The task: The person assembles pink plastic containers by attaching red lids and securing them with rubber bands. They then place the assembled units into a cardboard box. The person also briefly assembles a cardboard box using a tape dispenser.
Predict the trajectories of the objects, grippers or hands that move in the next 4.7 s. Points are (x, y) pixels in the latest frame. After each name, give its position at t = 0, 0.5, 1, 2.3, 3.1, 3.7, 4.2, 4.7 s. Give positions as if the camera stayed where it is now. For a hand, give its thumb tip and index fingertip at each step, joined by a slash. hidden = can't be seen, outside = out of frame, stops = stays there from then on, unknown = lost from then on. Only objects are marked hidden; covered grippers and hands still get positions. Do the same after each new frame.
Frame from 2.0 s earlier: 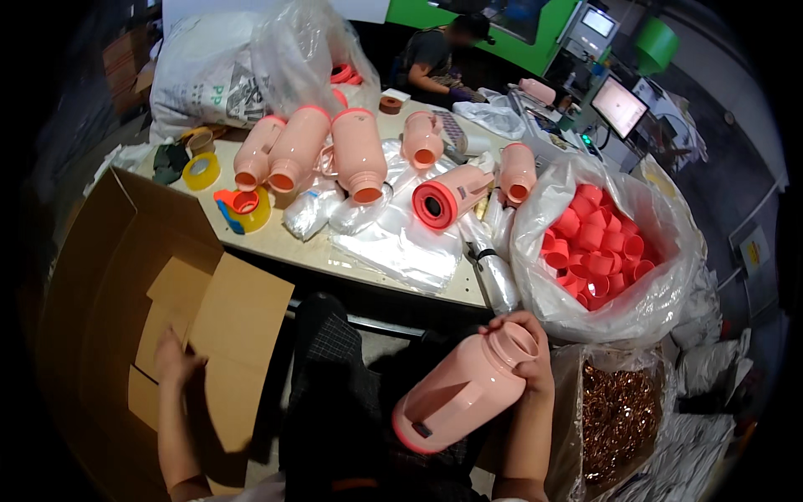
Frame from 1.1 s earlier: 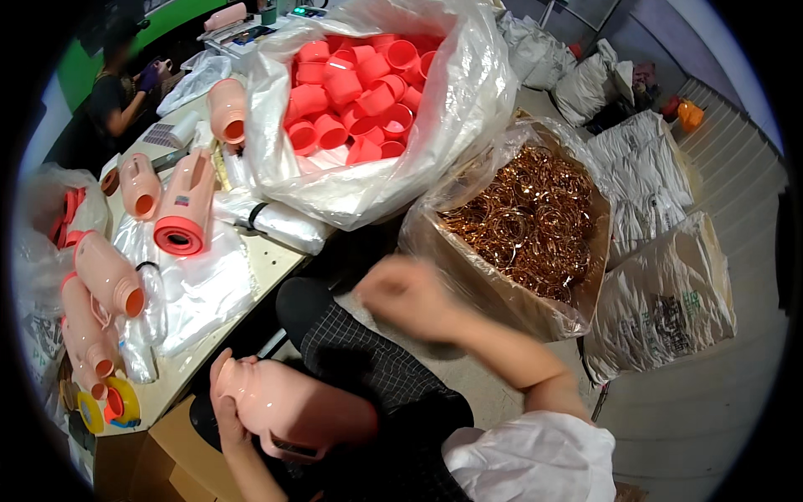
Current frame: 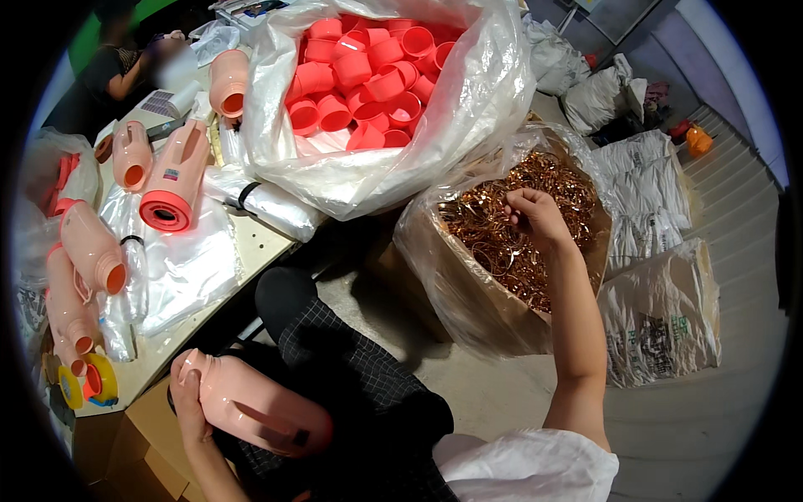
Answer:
pink thermos jug: (255, 404) (275, 396) (292, 395) (309, 413) (234, 392) (194, 400) (317, 379) (338, 378)
thin copper ring: (512, 218) (228, 321) (232, 369) (264, 414) (274, 429) hidden hidden hidden
left hand: (195, 369)/(198, 353) (197, 381)/(194, 343) (216, 381)/(208, 359) (227, 411)/(228, 392) (223, 404)/(221, 387) (186, 427)/(180, 410) (288, 416)/(257, 384) (248, 387)/(250, 386)
right hand: (505, 195)/(504, 200) (254, 283)/(249, 280) (243, 342)/(235, 347) (244, 375)/(234, 369) (252, 241)/(248, 211) (264, 387)/(250, 383) (277, 340)/(256, 319) (300, 345)/(266, 327)

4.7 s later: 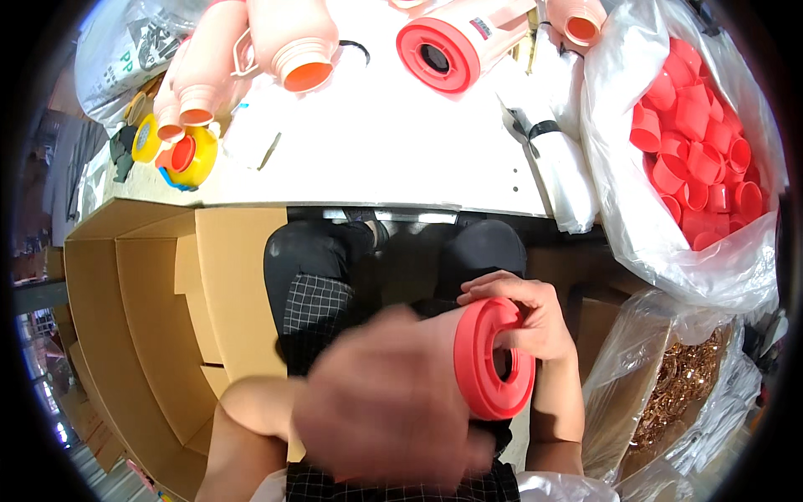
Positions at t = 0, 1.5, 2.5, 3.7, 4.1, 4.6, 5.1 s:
pink thermos jug: (458, 361) (354, 312) (235, 438) stops
pink thermos jug: (294, 35) (294, 35) (294, 35) (366, 324) (403, 356) (385, 348) (378, 362)
thin copper ring: hidden hidden hidden hidden (643, 304) (370, 292) (365, 333)
clear plastic bag: hidden (356, 293) (235, 434) stops
left hand: (399, 341)/(401, 341) (320, 364)/(304, 339) (241, 389)/(218, 363) (368, 289)/(390, 251) (387, 321)/(407, 266) (350, 303)/(349, 258) (339, 334)/(339, 292)
right hand: (488, 341)/(474, 295) (399, 374)/(406, 350) (320, 225)/(361, 169) (660, 340)/(662, 337) (645, 336)/(656, 310) (400, 294)/(390, 273) (393, 337)/(382, 292)

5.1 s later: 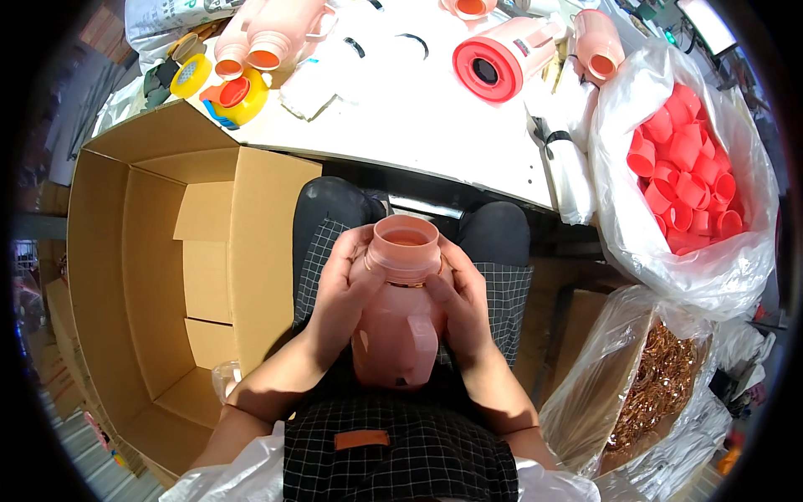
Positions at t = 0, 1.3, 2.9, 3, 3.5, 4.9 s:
pink thermos jug: (399, 307) (366, 225) (452, 288) (449, 287) (441, 282) (402, 264)
red plastic cup lid: hidden (470, 366) hidden hidden hidden (356, 348)
thin copper ring: (404, 266) (345, 306) hidden hidden hidden hidden
clear plastic bag: hidden hidden (448, 135) (448, 134) (475, 144) (410, 245)
left hand: (383, 260)/(384, 228) (359, 251)/(373, 236) (447, 154)/(439, 151) (447, 152)/(439, 150) (472, 158)/(477, 173) (346, 313)/(332, 269)
right hand: (434, 267)/(422, 234) (475, 306)/(488, 276) (496, 242)/(491, 219) (496, 234)/(490, 219) (481, 187)/(486, 193) (415, 332)/(419, 325)

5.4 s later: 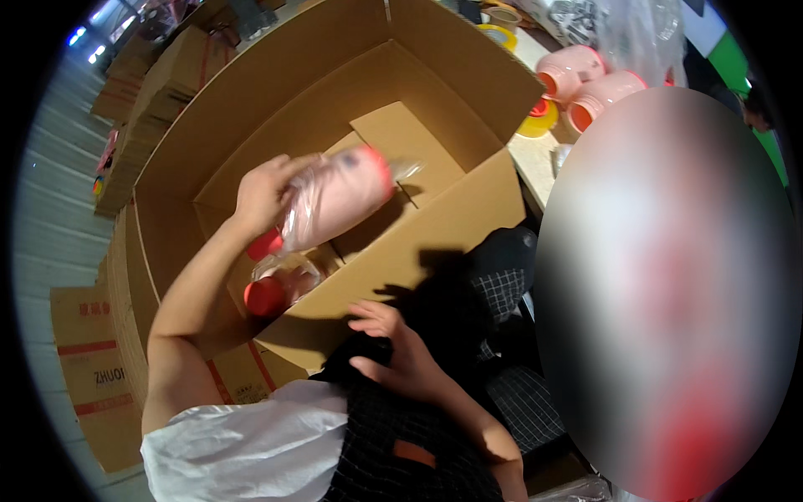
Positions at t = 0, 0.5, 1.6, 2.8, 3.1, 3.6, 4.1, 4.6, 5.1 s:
pink thermos jug: (333, 197) (291, 249) stops
pink thermos jug: (605, 97) (605, 97) (542, 399) (535, 382) (537, 385) (526, 389) (623, 414) (531, 313) (554, 265)
red plastic cup lid: hidden hidden hidden hidden hidden hidden hidden (689, 410) (652, 392)
thin copper ring: hidden hidden outside (553, 362) (552, 368) (535, 380) (611, 429) (475, 364) (512, 335)
clear plastic bag: (339, 195) (297, 248) stops
left hand: (292, 184)/(311, 165) (337, 219)/(358, 192) (593, 359)/(595, 336) (564, 341)/(577, 323) (555, 353)/(571, 333) (548, 345)/(565, 349) (523, 296)/(529, 302) (501, 311)/(522, 289) (524, 271)/(536, 263)
right hand: (358, 365)/(361, 306) (463, 345)/(470, 325) outside (565, 377)/(574, 354) (560, 384)/(573, 361) (565, 364)/(566, 346) (583, 415)/(638, 411) (685, 403)/(695, 408) (653, 402)/(664, 396)

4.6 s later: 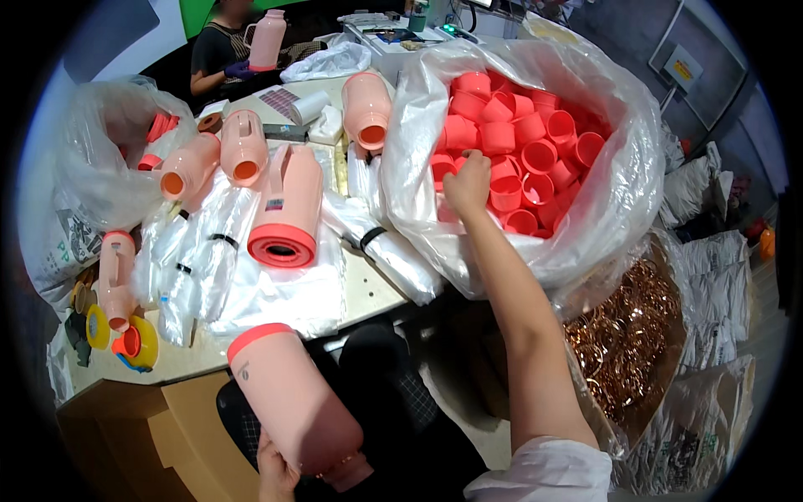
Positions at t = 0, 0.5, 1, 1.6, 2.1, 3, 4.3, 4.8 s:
pink thermos jug: (296, 404) (249, 382) (355, 419) (367, 427) (363, 431) (222, 447) hidden hidden
pink thermos jug: (287, 207) (287, 207) (287, 207) (287, 207) (287, 207) (287, 207) (306, 413) (323, 437)
red plastic cup lid: (467, 166) (369, 268) hidden hidden hidden outside hidden hidden
thin copper ring: (340, 463) (309, 434) hidden hidden hidden hidden hidden hidden
clear plastic bag: hidden hidden hidden (289, 299) (302, 317) (206, 439) hidden hidden
left hand: (286, 440)/(274, 409) (248, 419)/(247, 399) (325, 475)/(305, 441) (269, 298)/(267, 304) (307, 346)/(313, 356) outside/(222, 499) (251, 404)/(280, 382) (288, 435)/(306, 408)
right hand: (454, 174)/(466, 155) (417, 261)/(416, 238) (385, 354)/(353, 349) (337, 357)/(334, 355) (326, 349)/(323, 340) outside/(291, 484) (407, 455)/(396, 439) (559, 315)/(561, 309)

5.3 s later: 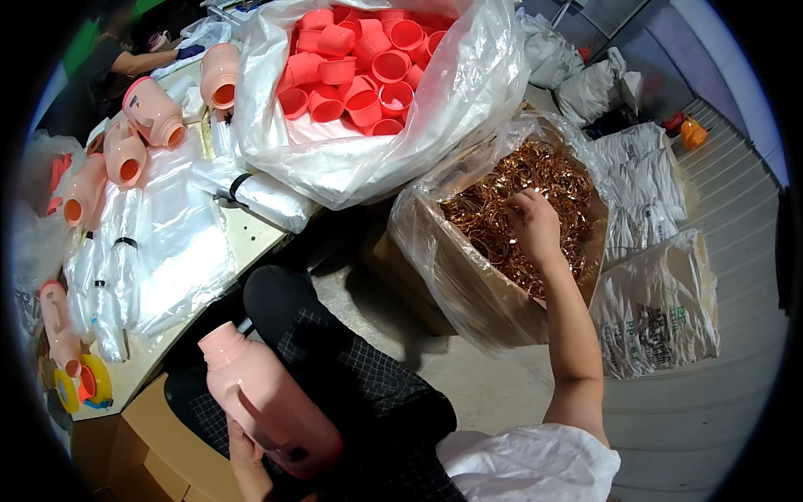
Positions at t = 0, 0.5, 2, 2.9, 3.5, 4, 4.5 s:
pink thermos jug: (267, 402) (273, 403) (298, 377) (294, 365) (252, 341) (282, 348) (200, 341)
thin copper ring: (517, 205) (483, 177) (231, 394) (234, 375) (294, 408) (263, 391) (231, 372)
left hand: (234, 422)/(240, 388) (238, 417)/(243, 385) (219, 410)/(208, 378) (219, 364)/(220, 349) (214, 392)/(206, 365) (263, 413)/(244, 371) (190, 408)/(176, 380)
right hand: (508, 209)/(510, 206) (504, 196)/(507, 182) (238, 372)/(235, 366) (221, 394)/(198, 364) (288, 132)/(277, 115) (361, 130)/(365, 111) (271, 261)/(273, 266)

